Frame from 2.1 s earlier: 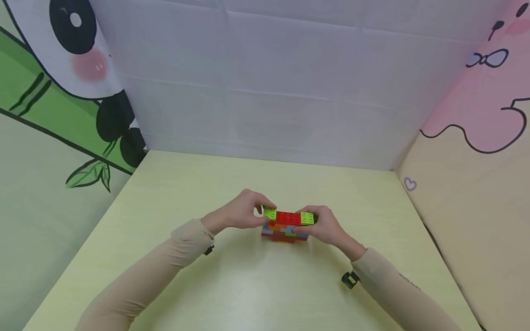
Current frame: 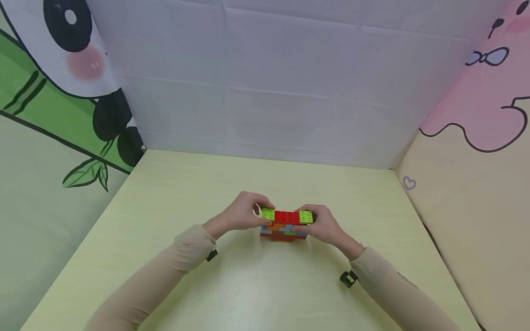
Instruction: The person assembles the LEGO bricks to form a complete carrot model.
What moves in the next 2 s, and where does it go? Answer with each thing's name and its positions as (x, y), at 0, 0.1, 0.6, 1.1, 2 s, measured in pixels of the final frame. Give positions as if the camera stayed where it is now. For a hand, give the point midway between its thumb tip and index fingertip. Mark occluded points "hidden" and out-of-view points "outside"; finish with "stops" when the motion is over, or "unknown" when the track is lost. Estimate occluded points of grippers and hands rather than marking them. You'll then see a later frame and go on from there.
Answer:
small lime green LEGO brick: (268, 214) (268, 214) (266, 216) (266, 213) (266, 195)
multicolored LEGO carrot model: (286, 226) (286, 226) (284, 227) (283, 225) (282, 214)

